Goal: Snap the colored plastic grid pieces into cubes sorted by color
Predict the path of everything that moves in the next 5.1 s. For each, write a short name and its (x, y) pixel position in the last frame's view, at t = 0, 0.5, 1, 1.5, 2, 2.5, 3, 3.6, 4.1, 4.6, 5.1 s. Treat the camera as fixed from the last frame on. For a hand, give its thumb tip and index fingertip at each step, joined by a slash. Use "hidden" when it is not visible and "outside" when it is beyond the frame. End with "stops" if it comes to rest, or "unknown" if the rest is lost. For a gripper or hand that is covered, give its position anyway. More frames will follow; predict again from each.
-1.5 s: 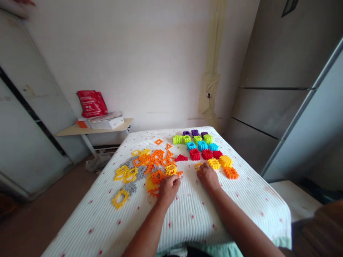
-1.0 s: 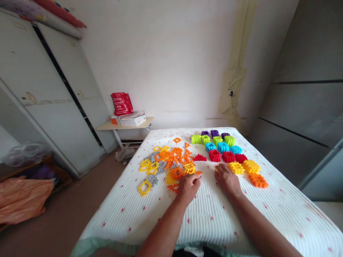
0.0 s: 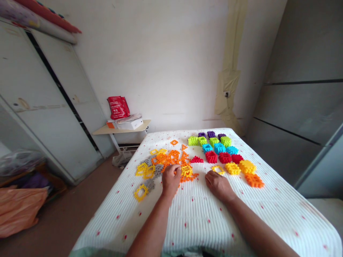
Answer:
yellow open square frame piece: (154, 152) (154, 152) (156, 151) (158, 150) (181, 158) (193, 171) (205, 168) (217, 168) stops
left hand: (177, 169)/(180, 167) (152, 154)/(154, 153) (158, 154)/(157, 152) (158, 153)/(159, 151) (177, 155)/(176, 154) (189, 167)/(187, 168) (192, 167)/(190, 166) (194, 170)/(193, 168) (195, 171)/(193, 169) (163, 150)/(162, 148) unknown
right hand: (207, 178)/(208, 183) (207, 178)/(208, 183) (207, 177)/(207, 183) (207, 177)/(207, 182) (207, 178)/(207, 182) (199, 180)/(200, 171) (208, 175)/(209, 169) (220, 174)/(221, 171) (219, 174)/(220, 173) (209, 175)/(206, 176) (209, 175)/(206, 178)

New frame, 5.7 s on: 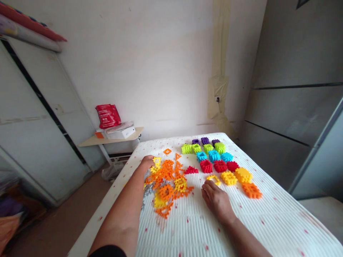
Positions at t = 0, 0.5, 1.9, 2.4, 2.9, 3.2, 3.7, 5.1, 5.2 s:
yellow square grid piece: (157, 161) (154, 164) (170, 183) (170, 183) (170, 183) (169, 182) (169, 177) (228, 173) (228, 174)
yellow square grid piece: (155, 169) (154, 173) (168, 201) stops
left hand: (157, 163)/(156, 161) (152, 169)/(153, 166) unknown
right hand: (205, 188)/(203, 193) (204, 189)/(203, 194) (198, 198)/(199, 203) (198, 198)/(199, 203) (198, 198)/(199, 203) (198, 198)/(199, 203) (198, 197)/(199, 203) (228, 179)/(232, 176) (229, 179)/(233, 177)

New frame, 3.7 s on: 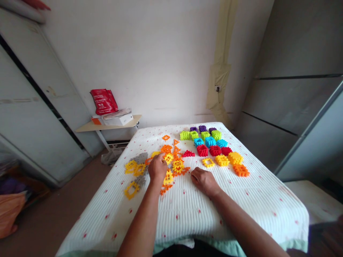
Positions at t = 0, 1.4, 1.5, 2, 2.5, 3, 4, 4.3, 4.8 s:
yellow square grid piece: (168, 158) (222, 155) (222, 156) (222, 158) (225, 159) (223, 158) (223, 158) hidden hidden
yellow square grid piece: (168, 177) (168, 177) (168, 177) (168, 177) (169, 175) (168, 177) (190, 173) (220, 152) (222, 158)
left hand: (163, 161)/(166, 156) (182, 173)/(187, 169) (182, 173)/(187, 169) (182, 174)/(187, 170) (166, 174)/(167, 170) (165, 179)/(166, 172) (186, 175)/(181, 167) (185, 178)/(183, 172) (184, 178)/(183, 173)
right hand: (194, 175)/(194, 180) (222, 160)/(225, 159) (223, 161)/(226, 159) (223, 161)/(224, 161) (220, 161)/(218, 160) (212, 166)/(209, 168) (195, 181)/(193, 171) (219, 159)/(222, 156) (222, 160)/(224, 159)

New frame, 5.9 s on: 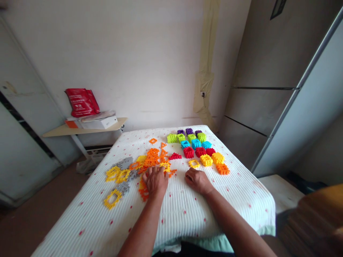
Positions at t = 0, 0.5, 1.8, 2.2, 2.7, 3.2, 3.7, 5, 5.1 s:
yellow open square frame piece: (165, 168) (162, 170) (185, 172) (193, 162) (193, 162) (194, 163) (194, 163) hidden hidden
yellow open square frame piece: hidden hidden (164, 171) (164, 171) (164, 171) (166, 168) (172, 170) (188, 161) (192, 161)
left hand: (165, 173)/(164, 170) (162, 171)/(162, 168) (165, 175)/(168, 173) (163, 174)/(166, 172) (165, 179)/(164, 176) (165, 175)/(167, 172) (171, 177)/(173, 176) stops
right hand: (187, 177)/(188, 180) (187, 176)/(188, 180) (186, 177)/(188, 173) (194, 166)/(196, 166) (195, 167)/(196, 166) (187, 170)/(186, 171) (184, 177)/(179, 171) (189, 168)/(190, 163) (193, 166)/(194, 162)

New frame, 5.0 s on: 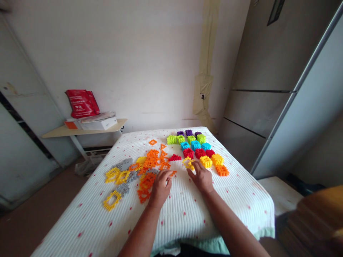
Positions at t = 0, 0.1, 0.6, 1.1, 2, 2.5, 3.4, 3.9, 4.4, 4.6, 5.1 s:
yellow open square frame piece: (112, 201) (112, 201) (112, 201) (112, 201) (110, 202) (146, 181) (172, 185) (173, 182) (192, 164) stops
left hand: (168, 178)/(173, 173) (168, 178)/(174, 175) (168, 178)/(174, 176) (168, 178)/(174, 177) (113, 205)/(112, 195) (149, 186)/(143, 172) (170, 179)/(167, 170) stops
right hand: (189, 170)/(190, 165) (193, 167)/(194, 163) (195, 168)/(196, 166) (194, 168)/(196, 167) (185, 175)/(185, 179) (184, 175)/(183, 179) (176, 193)/(173, 180) (177, 188)/(174, 178) (192, 167)/(195, 162) stops

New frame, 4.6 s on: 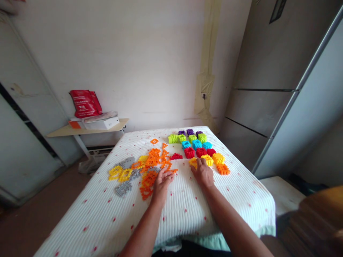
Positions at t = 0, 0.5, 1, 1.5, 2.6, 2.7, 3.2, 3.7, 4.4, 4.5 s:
yellow solid square piece: (143, 158) (143, 158) (143, 158) (144, 154) (176, 170) (176, 170) (178, 168) (220, 154) (218, 156) (217, 156)
left hand: (170, 175)/(167, 168) (170, 176)/(168, 169) (142, 158)/(141, 155) (143, 158)/(140, 151) (172, 170)/(176, 164) stops
right hand: (194, 166)/(196, 162) (193, 166)/(194, 162) (185, 172)/(183, 170) (185, 173)/(183, 172) (179, 179)/(179, 168) (180, 179)/(179, 168) (182, 176)/(183, 167) (220, 155)/(223, 154) (219, 158)/(221, 157) (219, 158)/(221, 157)

